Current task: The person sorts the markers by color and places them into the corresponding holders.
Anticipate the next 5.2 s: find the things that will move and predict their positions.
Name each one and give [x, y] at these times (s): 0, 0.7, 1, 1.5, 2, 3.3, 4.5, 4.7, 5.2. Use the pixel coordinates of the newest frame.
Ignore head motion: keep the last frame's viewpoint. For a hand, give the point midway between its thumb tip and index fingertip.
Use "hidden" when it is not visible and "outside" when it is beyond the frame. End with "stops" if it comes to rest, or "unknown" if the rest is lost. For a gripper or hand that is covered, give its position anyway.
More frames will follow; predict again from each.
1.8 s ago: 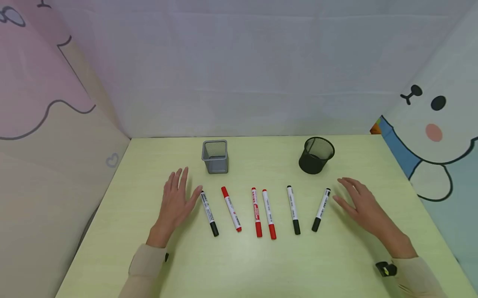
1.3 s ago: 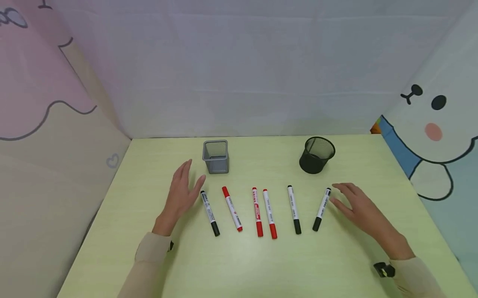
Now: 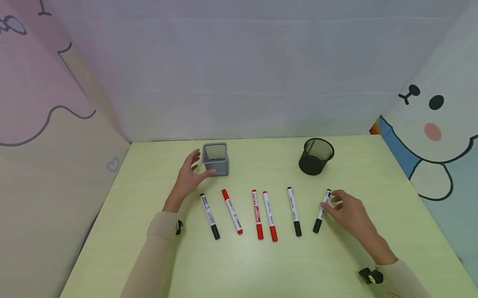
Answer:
white marker with black cap: [322, 211] [322, 211] [323, 210] [325, 211] [326, 212] [319, 205] [300, 187] [298, 181] [289, 170]
right hand: [325, 202] [323, 202] [325, 202] [326, 202] [325, 202] [318, 194] [301, 177] [298, 173] [291, 162]

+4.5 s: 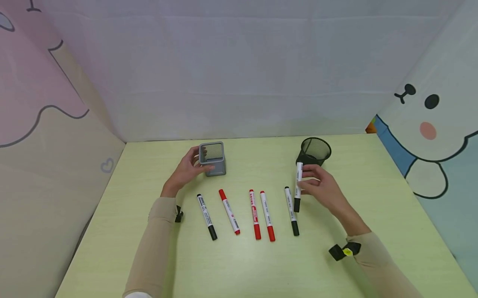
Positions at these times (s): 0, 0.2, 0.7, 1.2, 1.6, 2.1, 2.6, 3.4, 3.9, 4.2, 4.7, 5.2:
white marker with black cap: [298, 186] [295, 181] [286, 170] [276, 163] [268, 156] [257, 150] [247, 145] [229, 137] [219, 144] [211, 151] [207, 155] [207, 159]
right hand: [299, 176] [295, 172] [289, 161] [278, 155] [270, 148] [260, 142] [250, 137] [232, 132] [218, 142] [209, 148] [205, 154] [205, 159]

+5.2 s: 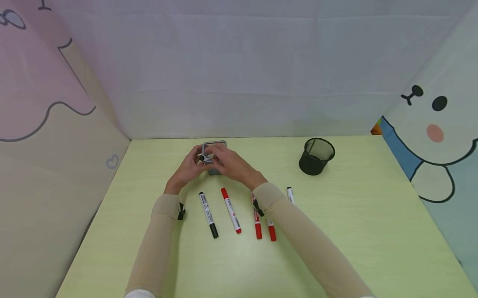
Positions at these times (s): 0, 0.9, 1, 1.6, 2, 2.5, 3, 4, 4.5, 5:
white marker with black cap: [209, 215] [209, 215] [209, 215] [209, 215] [209, 215] [209, 215] [209, 215] [212, 213] [213, 209] [216, 205]
right hand: [208, 157] [207, 168] [207, 169] [203, 179] [203, 188] [203, 199] [205, 208] [206, 208] [208, 204] [211, 199]

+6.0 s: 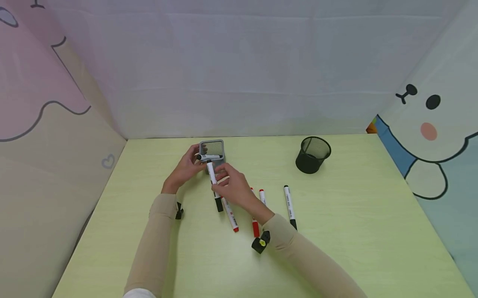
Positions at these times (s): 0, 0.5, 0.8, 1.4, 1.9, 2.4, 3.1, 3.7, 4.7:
white marker with black cap: [215, 185] [215, 171] [214, 166] [214, 151] [214, 138] [213, 143] [206, 153] [209, 156] [209, 156]
right hand: [212, 179] [213, 166] [213, 160] [213, 146] [213, 136] [212, 142] [205, 150] [208, 155] [219, 163]

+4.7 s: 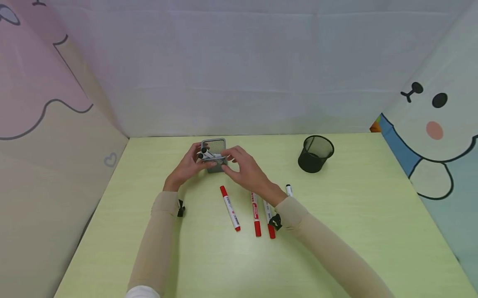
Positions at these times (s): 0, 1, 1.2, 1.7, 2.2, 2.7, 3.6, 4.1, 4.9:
right hand: [221, 162] [245, 172] [251, 176] [267, 183] [279, 192] [290, 196] [291, 200] [291, 199] [288, 193]

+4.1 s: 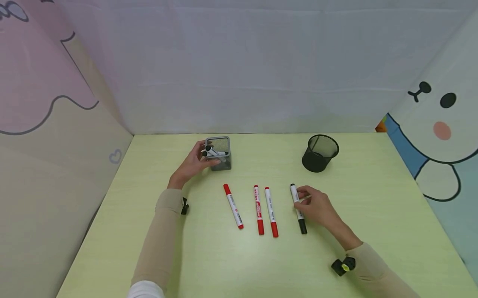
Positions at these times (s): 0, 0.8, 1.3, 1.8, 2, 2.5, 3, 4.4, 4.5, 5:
white marker with black cap: [299, 209] [294, 203] [290, 192] [290, 178] [288, 174] [281, 166] [275, 158] [255, 140] [253, 139] [245, 133]
right hand: [295, 198] [292, 192] [288, 181] [289, 168] [288, 164] [281, 156] [275, 149] [256, 132] [255, 132] [247, 126]

